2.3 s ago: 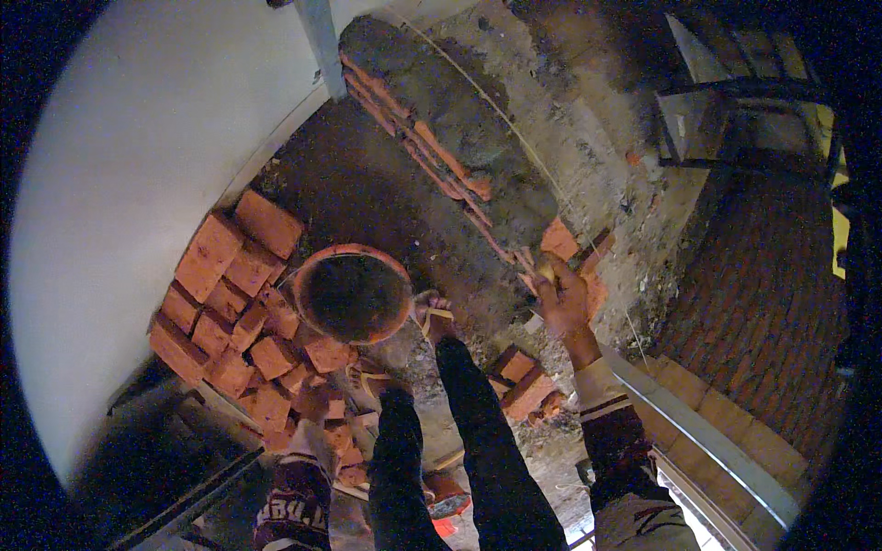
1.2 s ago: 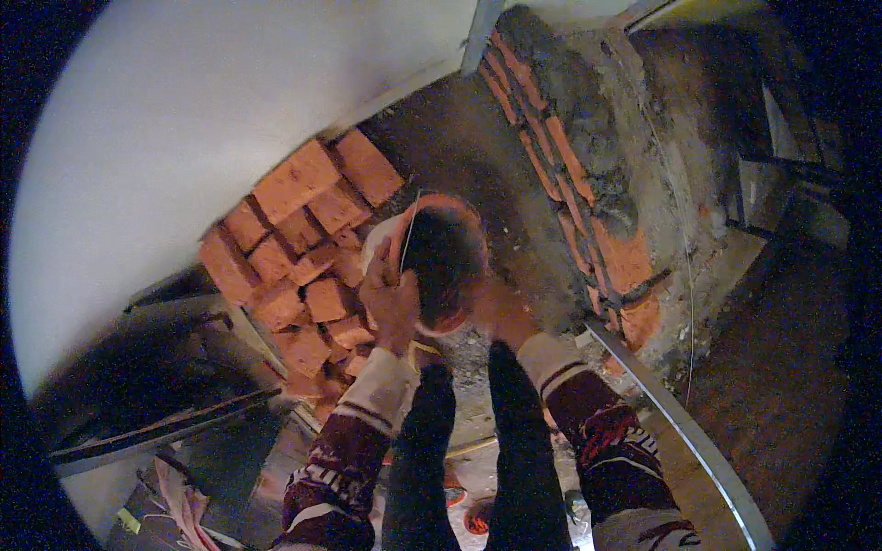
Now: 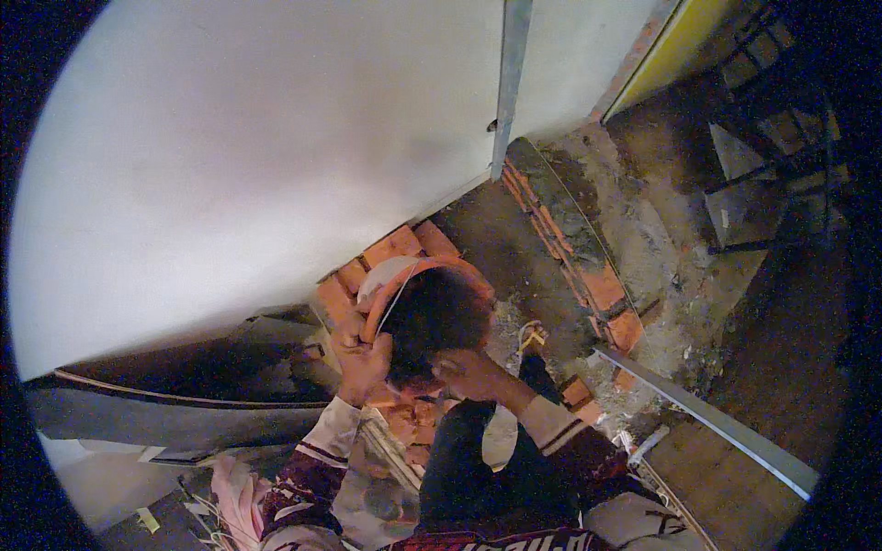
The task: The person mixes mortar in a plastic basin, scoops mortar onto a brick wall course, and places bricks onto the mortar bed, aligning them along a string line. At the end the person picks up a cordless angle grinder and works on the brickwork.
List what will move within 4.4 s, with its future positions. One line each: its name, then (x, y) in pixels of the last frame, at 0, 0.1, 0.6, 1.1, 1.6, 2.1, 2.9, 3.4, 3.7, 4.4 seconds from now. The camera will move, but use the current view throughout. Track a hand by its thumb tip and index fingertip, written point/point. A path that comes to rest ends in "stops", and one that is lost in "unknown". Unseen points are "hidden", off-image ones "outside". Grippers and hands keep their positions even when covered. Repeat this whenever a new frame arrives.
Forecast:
orange plastic mortar bucket: (427, 322) (422, 315) (426, 333) (435, 326) (453, 340) (519, 341) (496, 351) (520, 338) (526, 339) (476, 382)
wooden-handled mason's trowel: (418, 355) (433, 342) (426, 376) (488, 334) (446, 388) (524, 376) (610, 335) (496, 366) (508, 349) (479, 367)
left hand: (381, 334)/(364, 340) (380, 330)/(366, 337) (383, 341)/(370, 346) (408, 343)/(399, 344) (399, 344)/(400, 329) (476, 343)/(472, 333) (454, 361)/(446, 360) (469, 348)/(463, 335) (463, 335)/(458, 325) (397, 339)/(383, 345)
right hand: (439, 374)/(434, 360) (452, 369)/(451, 350) (445, 387)/(446, 385) (501, 366)/(501, 348) (461, 409)/(463, 412) (540, 394)/(539, 399) (598, 356)/(608, 347) (507, 388)/(514, 369) (516, 380)/(521, 367) (484, 412)/(492, 399)

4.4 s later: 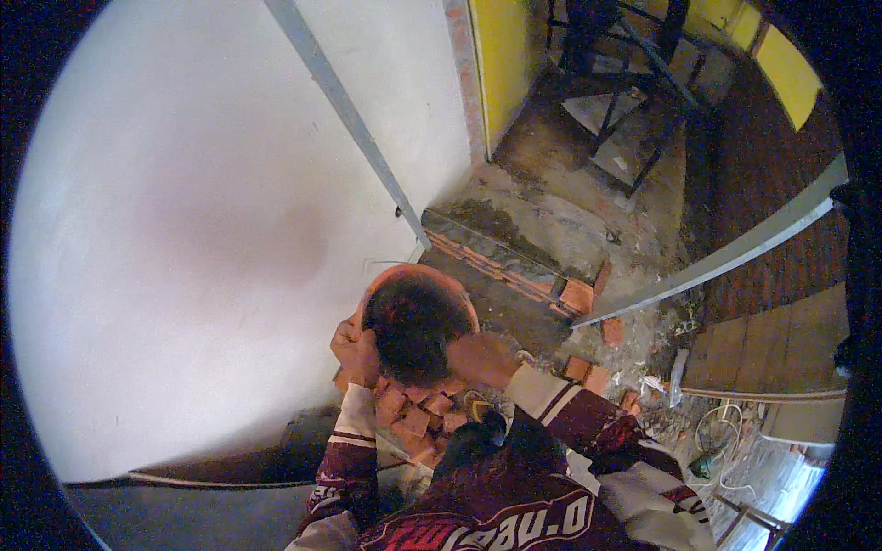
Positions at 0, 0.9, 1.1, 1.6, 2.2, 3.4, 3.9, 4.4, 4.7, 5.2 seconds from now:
orange plastic mortar bucket: (418, 325) (409, 364) (414, 352) (431, 355) (432, 347) (437, 409) (456, 411) (452, 317) (446, 298) (437, 296)
wooden-handled mason's trowel: (433, 336) (419, 385) (451, 345) (441, 396) (473, 352) (554, 308) (545, 351) (469, 343) (461, 324) (450, 323)
left hand: (373, 331)/(365, 335) (365, 374)/(356, 353) (378, 365)/(372, 348) (389, 363)/(381, 343) (414, 353)/(405, 323) (418, 432)/(413, 434) (429, 425)/(421, 428) (420, 329)/(411, 329) (402, 304)/(392, 313) (406, 304)/(395, 287)
right hand: (451, 363)/(455, 356) (437, 402)/(439, 397) (468, 371)/(470, 358) (458, 405)/(463, 405) (494, 367)/(500, 363) (561, 323)/(567, 319) (551, 362)/(557, 359) (480, 356)/(484, 350) (475, 341)/(480, 335) (467, 332)/(472, 317)

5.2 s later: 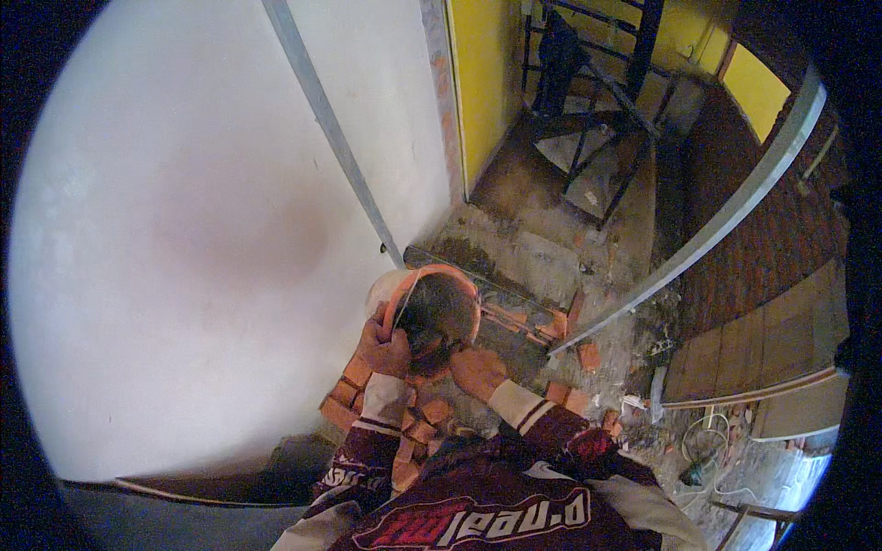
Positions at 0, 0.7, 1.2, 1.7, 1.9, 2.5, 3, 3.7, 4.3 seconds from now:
orange plastic mortar bucket: (425, 318) (423, 328) (433, 337) (450, 364) (459, 365) (419, 430) (420, 460) stops
wooden-handled mason's trowel: (437, 344) (446, 338) (445, 380) (433, 399) (448, 394) (536, 351) (560, 351) (547, 357) (490, 304)
left hand: (397, 326)/(386, 311) (372, 341)/(370, 338) (405, 351)/(402, 341) (407, 364)/(395, 365) (411, 369)/(401, 370) (401, 460)/(396, 462) (389, 478)/(387, 481) (388, 474)/(384, 476) (408, 491)/(403, 492)
right hand: (452, 352)/(456, 339) (452, 372)/(456, 359) (448, 383)/(450, 387) (442, 405)/(448, 417) (459, 401)/(465, 413) (537, 369)/(539, 373) (550, 371)/(558, 367) (535, 368)/(538, 370) (502, 321)/(506, 311)

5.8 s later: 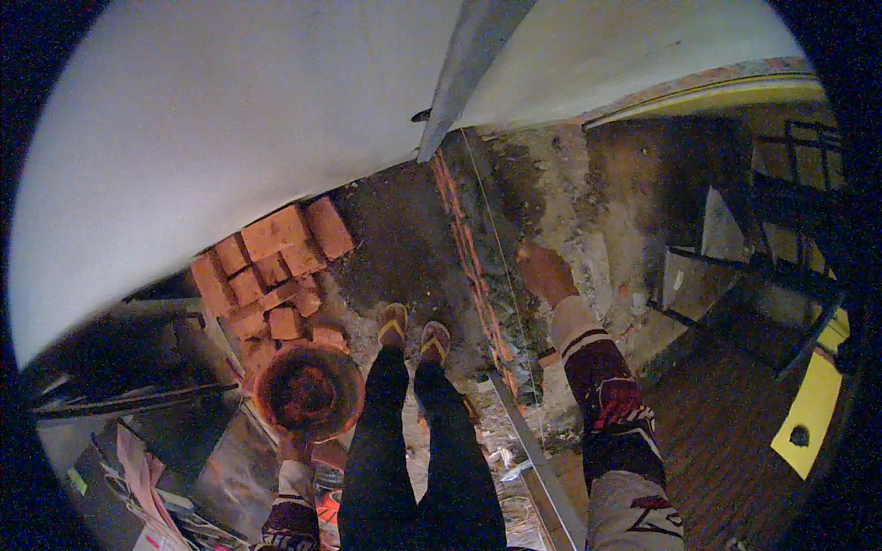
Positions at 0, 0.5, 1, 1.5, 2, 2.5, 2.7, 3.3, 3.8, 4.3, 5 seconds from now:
orange plastic mortar bucket: (309, 391) (328, 422) (339, 416) (337, 411) (336, 410) (324, 407) (322, 405) (330, 401) (343, 409) (366, 410) (364, 427)
wooden-handled mason's trowel: (507, 241) (493, 206) (513, 254) (521, 308) (532, 359) (538, 394) (540, 400) (546, 382) (521, 234) (537, 374) (469, 170)
left hand: (301, 435)/(294, 432) (326, 462)/(318, 458) (339, 458)/(330, 455) (334, 451)/(324, 446) (333, 454)/(322, 446) (307, 444)/(302, 440) (309, 445)/(306, 440) (313, 435)/(310, 430) (326, 447)/(324, 445) (354, 455)/(354, 454) (355, 467)/(358, 468)
right hand: (520, 257)/(525, 250) (505, 224)/(510, 214) (529, 279)/(531, 266) (532, 318)/(536, 312) (542, 380)/(549, 362) (544, 420)/(549, 401) (545, 426)/(551, 408) (547, 396)/(549, 397) (533, 247)/(535, 255) (558, 402)/(550, 381) (480, 190)/(488, 189)

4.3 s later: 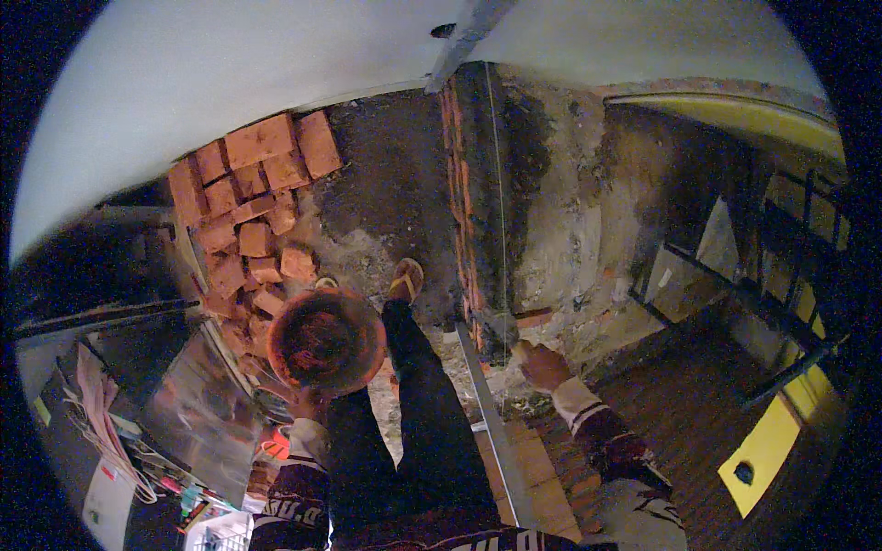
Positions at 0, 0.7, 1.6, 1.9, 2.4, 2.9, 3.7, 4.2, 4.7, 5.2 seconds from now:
orange plastic mortar bucket: (327, 342) (321, 360) (319, 350) (317, 331) (303, 325) (289, 310) (212, 322) (228, 298) (226, 292) (230, 283)
wooden-handled mason's trowel: (507, 335) (480, 108) (518, 112) (522, 198) (508, 311) (532, 305) (490, 166) (477, 243) (473, 303) (480, 350)
left hand: (308, 388)/(308, 387) (307, 401)/(310, 403) (295, 394)/(299, 395) (291, 374)/(293, 375) (276, 359)/(277, 357) (256, 344)/(259, 339) (202, 365)/(193, 351) (205, 346)/(200, 330) (201, 335)/(198, 324) (201, 330)/(198, 319)
right hand: (524, 368)/(519, 345) (487, 129)/(495, 131) (524, 123)/(536, 143) (531, 208)/(530, 225) (508, 335)/(507, 340) (519, 334)/(525, 325) (460, 163)/(454, 166) (453, 249)/(444, 250) (451, 305)/(444, 303) (457, 355)/(456, 346)

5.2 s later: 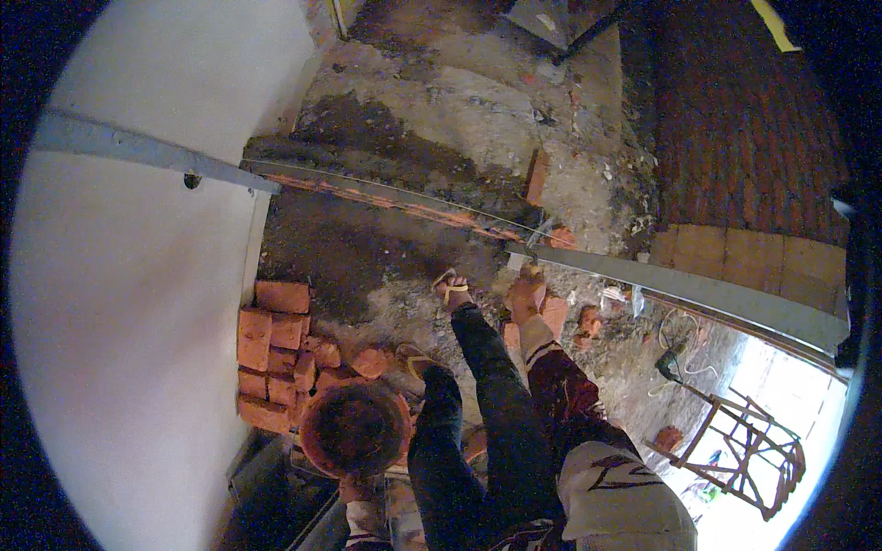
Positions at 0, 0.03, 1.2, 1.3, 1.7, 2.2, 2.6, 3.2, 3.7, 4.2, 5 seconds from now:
orange plastic mortar bucket: (356, 428) (356, 428) (359, 391) (357, 380) (349, 364) (355, 374) (355, 358) (313, 369) (370, 331) (461, 346) (504, 419)
wooden-handled mason's trowel: (537, 241) (538, 239) (396, 298) (401, 326) (507, 291) (493, 265) (501, 252) (494, 257) (423, 362) (483, 372) (484, 445)
left hand: (373, 477)/(365, 473) (373, 477)/(364, 473) (359, 440)/(353, 436) (355, 426)/(350, 422) (344, 414)/(339, 410) (343, 425)/(338, 421) (339, 421)/(336, 416) (299, 405)/(299, 398) (343, 369)/(330, 357) (411, 385)/(394, 385) (467, 471)/(444, 440)
right hand: (530, 266)/(521, 263) (528, 265)/(520, 262) (403, 300)/(401, 308) (428, 333)/(424, 346) (514, 304)/(509, 306) (468, 291)/(482, 283) (482, 281)/(490, 280) (480, 280)/(493, 273) (445, 388)/(442, 371) (490, 395)/(488, 372) (497, 458)/(486, 445)

